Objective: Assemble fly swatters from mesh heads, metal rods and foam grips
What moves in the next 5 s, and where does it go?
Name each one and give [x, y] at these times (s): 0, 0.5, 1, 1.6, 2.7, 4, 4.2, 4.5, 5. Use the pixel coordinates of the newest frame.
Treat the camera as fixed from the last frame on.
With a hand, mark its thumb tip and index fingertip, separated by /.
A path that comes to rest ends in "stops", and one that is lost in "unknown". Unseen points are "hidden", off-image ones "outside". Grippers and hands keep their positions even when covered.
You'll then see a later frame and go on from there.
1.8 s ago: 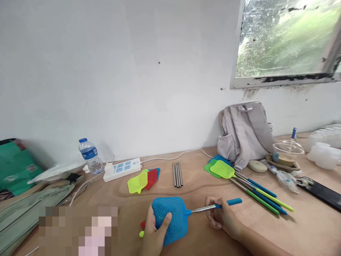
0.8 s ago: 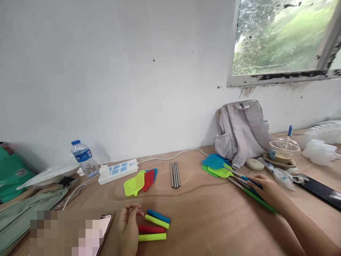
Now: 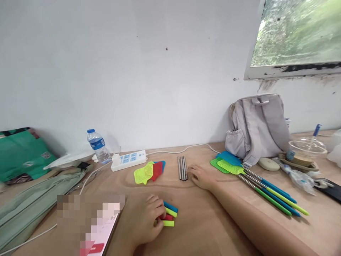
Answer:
lime foam grip: [166, 223] [164, 229] [180, 229] [182, 220] hidden [197, 220] [189, 213] [189, 212] [224, 191]
metal rod: [186, 168] [192, 181] [207, 214] [208, 211] [217, 210] [202, 209] [199, 209] [203, 202] [207, 200]
left hand: [158, 219]/[164, 223] [169, 232]/[167, 233] [182, 232]/[177, 238] [181, 224]/[183, 225] [198, 231]/[202, 226] [194, 222]/[198, 231] [190, 213]/[193, 213] [147, 181]/[144, 171] [135, 169]/[139, 168]
right hand: [192, 177]/[187, 178] [196, 191]/[190, 193] [198, 224]/[193, 225] [199, 219]/[191, 216] [201, 230]/[194, 223] [202, 218]/[198, 213] [200, 214]/[195, 208] [202, 212]/[199, 204] [207, 191]/[211, 198]

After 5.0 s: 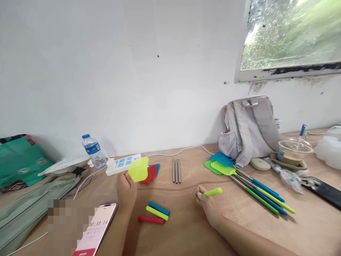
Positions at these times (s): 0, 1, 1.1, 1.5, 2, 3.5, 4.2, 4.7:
lime mesh head: [138, 170] [186, 226] [184, 229] [184, 243] [203, 251] [218, 163] stops
lime foam grip: [213, 192] [234, 172] [238, 171] [233, 170] [216, 171] [268, 190] [266, 192] [266, 192]
metal rod: [196, 201] [204, 194] [207, 189] [206, 195] [208, 203] [246, 177] [242, 178] [242, 178]
metal rod: [180, 171] [180, 171] [180, 171] [180, 171] [180, 171] [180, 171] [180, 171] [185, 177]
left hand: [128, 173]/[132, 172] [196, 207]/[189, 217] [196, 208]/[191, 216] [195, 217]/[187, 227] [210, 237]/[194, 235] [146, 183]/[149, 182] [154, 215]/[162, 218] [157, 220]/[166, 220]
right hand: [197, 193]/[202, 199] [217, 165]/[213, 189] [220, 164]/[214, 187] [210, 170]/[213, 189] [203, 185]/[205, 192] [262, 188]/[266, 190] [186, 177]/[179, 177] [187, 186]/[182, 188]

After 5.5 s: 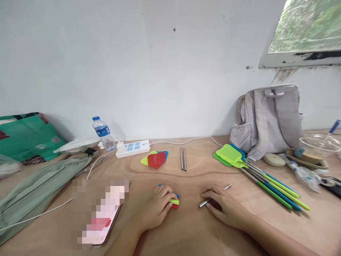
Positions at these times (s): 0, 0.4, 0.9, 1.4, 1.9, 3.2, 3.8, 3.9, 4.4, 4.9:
lime mesh head: [146, 159] [146, 159] [146, 159] [146, 159] [146, 159] [146, 159] [149, 156] [150, 157] [149, 160] [163, 157]
lime foam grip: [173, 201] [178, 196] [184, 202] [188, 205] [189, 205] [199, 208] [215, 191] stops
metal rod: [215, 196] [213, 195] [209, 202] [212, 202] [204, 201] [210, 208] [221, 196] stops
left hand: [172, 203]/[178, 204] [175, 200]/[182, 196] [182, 207]/[189, 200] [184, 209]/[191, 203] [188, 211]/[191, 205] [176, 199]/[174, 181] [146, 160]/[142, 162] [147, 161]/[143, 163] [154, 163]/[146, 162] [141, 156]/[141, 156]
right hand: [210, 205]/[202, 200] [205, 202]/[201, 201] [203, 205]/[196, 201] [202, 207]/[199, 206] [208, 208]/[204, 206] [208, 218]/[206, 207] [214, 200]/[215, 196] stops

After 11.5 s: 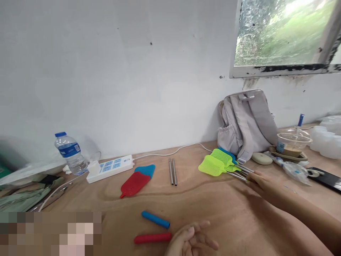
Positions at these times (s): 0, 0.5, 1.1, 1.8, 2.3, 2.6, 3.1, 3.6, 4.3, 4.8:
lime mesh head: [212, 166] [219, 159] stops
lime foam grip: hidden [250, 183] [263, 197] stops
blue foam grip: [156, 219] [156, 219] [156, 219] [159, 215] [161, 215] [162, 215] [162, 212] [166, 212] [174, 218] [166, 211]
metal rod: [174, 172] [174, 172] [174, 172] [194, 215] [198, 210] [199, 210] [194, 206] [193, 203] [202, 210] [194, 204]
right hand: [244, 183]/[247, 188] [245, 183]/[239, 179] [186, 186]/[178, 182] [189, 217]/[181, 217] [183, 214]/[176, 213] [183, 212]/[177, 210] [190, 209]/[189, 207] [185, 214]/[180, 203] [190, 223]/[183, 215] [180, 213]/[175, 207]

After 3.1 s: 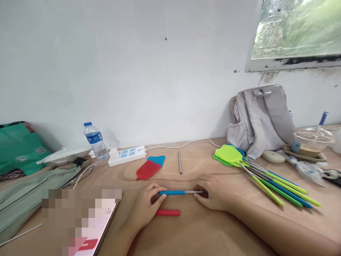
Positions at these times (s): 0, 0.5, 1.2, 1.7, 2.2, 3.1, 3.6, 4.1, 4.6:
red mesh head: [149, 170] [149, 170] [149, 170] [153, 167] [148, 172] [139, 183] stops
blue mesh head: [157, 161] [157, 161] [157, 161] [157, 161] [157, 161] [158, 158] [166, 154] [233, 249] [233, 245]
blue foam grip: [172, 193] [176, 194] [182, 199] [176, 193] [175, 192] [192, 206] [243, 192] [294, 184] [282, 179]
metal rod: [200, 192] [200, 189] [208, 195] [201, 190] [200, 191] [211, 183] [218, 179] [248, 179] [241, 187]
left hand: [165, 193]/[169, 193] [170, 198]/[174, 194] [175, 202]/[180, 197] [152, 174]/[154, 167] [146, 178]/[148, 170] [155, 166]/[155, 168] [152, 155]/[157, 158] [221, 197]/[210, 204] [222, 212]/[209, 202]
right hand: [196, 194]/[196, 193] [192, 198]/[188, 188] [196, 205]/[190, 198] [188, 195]/[183, 191] [188, 195]/[184, 192] [191, 201]/[197, 197] [214, 178]/[217, 183] [254, 173]/[253, 180] [247, 174]/[250, 185]

